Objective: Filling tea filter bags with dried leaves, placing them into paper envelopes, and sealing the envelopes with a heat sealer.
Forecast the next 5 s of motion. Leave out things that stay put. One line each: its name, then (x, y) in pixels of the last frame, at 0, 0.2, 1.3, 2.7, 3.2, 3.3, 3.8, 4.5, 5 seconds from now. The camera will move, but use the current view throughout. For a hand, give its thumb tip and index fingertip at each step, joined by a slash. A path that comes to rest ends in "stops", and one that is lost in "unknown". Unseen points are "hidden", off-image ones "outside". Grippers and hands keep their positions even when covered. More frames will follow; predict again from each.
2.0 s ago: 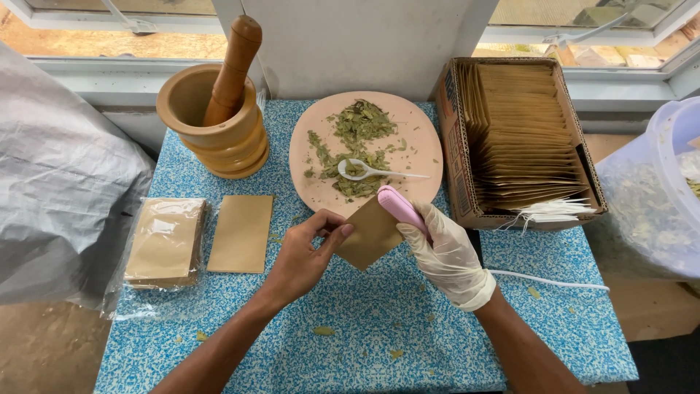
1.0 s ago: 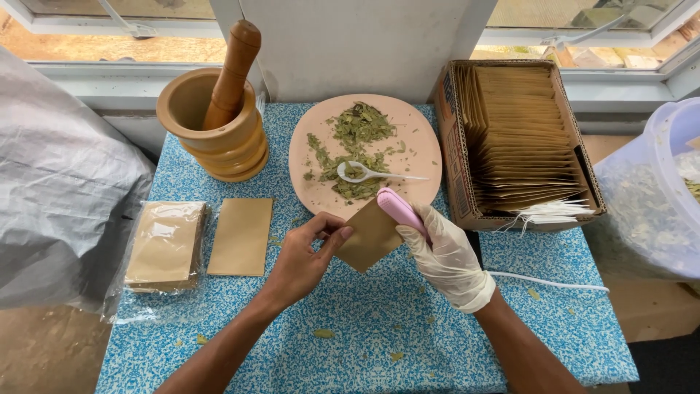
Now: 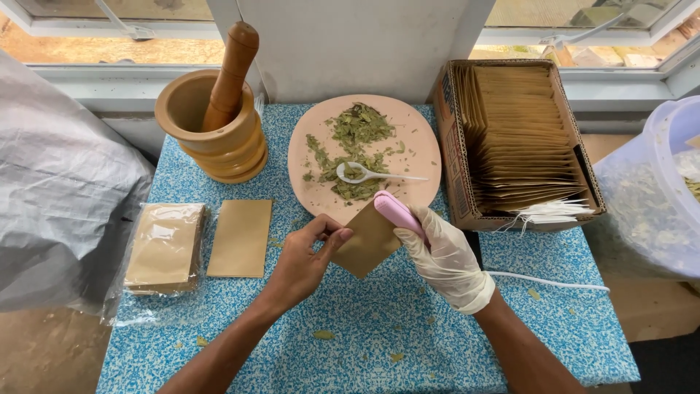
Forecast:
brown paper envelope: (365, 240) (365, 239) (371, 233) (372, 229) (372, 229) (372, 229) (372, 229) (373, 227) (375, 223)
pink heat sealer: (417, 231) (417, 231) (421, 226) (424, 223) (424, 223) (424, 223) (422, 225) (425, 223) (429, 221)
left hand: (350, 229)/(350, 236) (350, 229)/(351, 236) (343, 221)/(345, 231) (338, 218)/(339, 232) (339, 220)/(339, 233) (339, 220)/(339, 233) (337, 222)/(343, 226) (335, 216)/(342, 226) (331, 216)/(338, 226)
right hand: (399, 229)/(404, 209) (399, 229)/(405, 209) (397, 221)/(402, 202) (403, 217)/(407, 204) (401, 218)/(407, 204) (401, 219)/(406, 204) (400, 220)/(406, 205) (405, 217)/(410, 203) (410, 216)/(415, 202)

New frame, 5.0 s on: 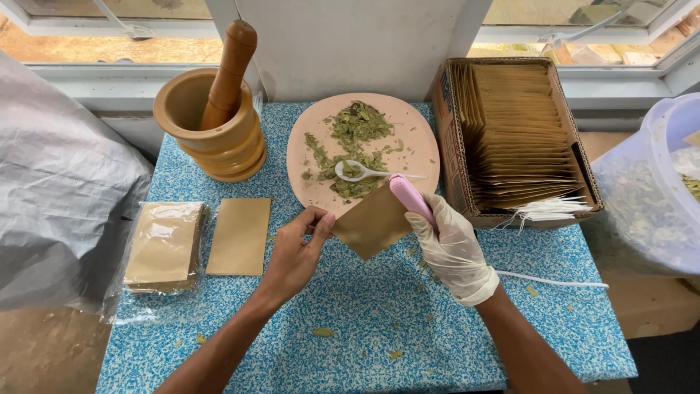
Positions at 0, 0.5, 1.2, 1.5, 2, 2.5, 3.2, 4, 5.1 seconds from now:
left hand: (329, 214)/(337, 225) (331, 215)/(338, 226) (332, 217)/(340, 232) (332, 218)/(340, 233) (335, 218)/(344, 223) (340, 220)/(346, 223) (342, 223)/(346, 227) (345, 225)/(346, 226) (347, 213)/(349, 215)
right hand: (408, 214)/(413, 200) (408, 215)/(413, 201) (405, 212)/(409, 198) (405, 212)/(409, 199) (401, 214)/(405, 201) (397, 217)/(406, 202) (398, 217)/(405, 200) (398, 217)/(404, 201) (399, 221)/(401, 211)

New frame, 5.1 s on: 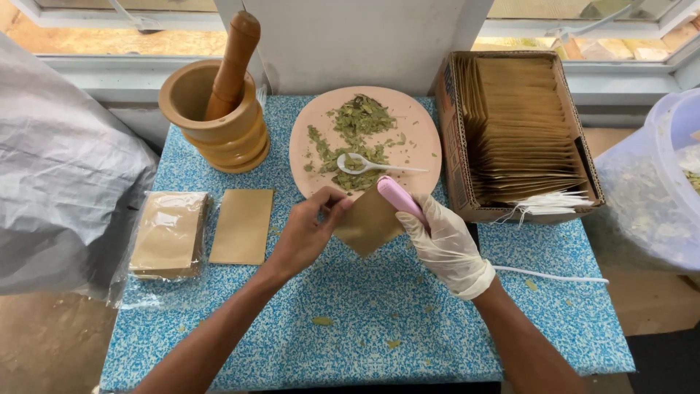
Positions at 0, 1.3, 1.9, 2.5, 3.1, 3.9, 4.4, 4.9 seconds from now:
left hand: (349, 203)/(351, 205) (353, 209)/(360, 216) (349, 209)/(354, 214) (347, 210)/(352, 217) (349, 214)/(352, 211) (355, 218)/(352, 209) (354, 218)/(352, 208) (345, 217)/(350, 213)

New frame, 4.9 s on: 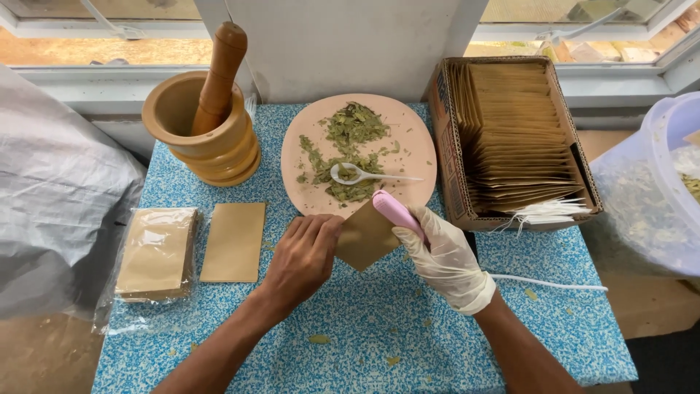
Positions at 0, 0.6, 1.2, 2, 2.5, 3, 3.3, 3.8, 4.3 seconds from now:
left hand: (339, 232)/(344, 227) (337, 231)/(343, 229) (344, 233)/(346, 225) (375, 269)/(355, 203) (372, 267)/(355, 205) (372, 262)/(351, 201) (373, 260)/(347, 199) (373, 263)/(353, 203) (373, 264)/(355, 203)

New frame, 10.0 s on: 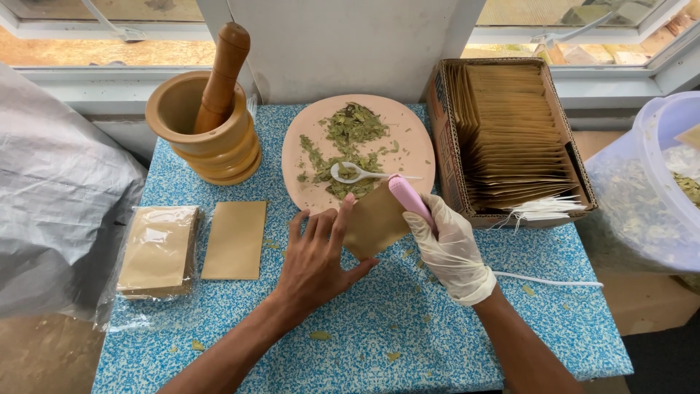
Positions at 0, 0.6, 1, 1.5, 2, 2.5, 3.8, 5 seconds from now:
brown paper envelope: (374, 222) (363, 239) (357, 261) (354, 253) (354, 250) (356, 253) (358, 257) (356, 259)
pink heat sealer: (424, 218) (410, 229) (403, 241) (418, 227) (448, 239) (543, 292) (553, 290) (553, 290)
left hand: (375, 257)/(351, 196) (372, 254)/(350, 205) (367, 243)/(366, 241) (358, 236)/(356, 240) (353, 236)/(348, 241) (353, 236)/(351, 238) (354, 239)/(350, 246) (346, 227)/(348, 228)
right hand: (404, 210)/(408, 199) (387, 230)/(393, 217) (379, 244)/(387, 226) (387, 228)/(394, 201) (422, 257)/(438, 200) (525, 305)/(541, 257) (478, 270)/(478, 263) (360, 232)/(363, 229)

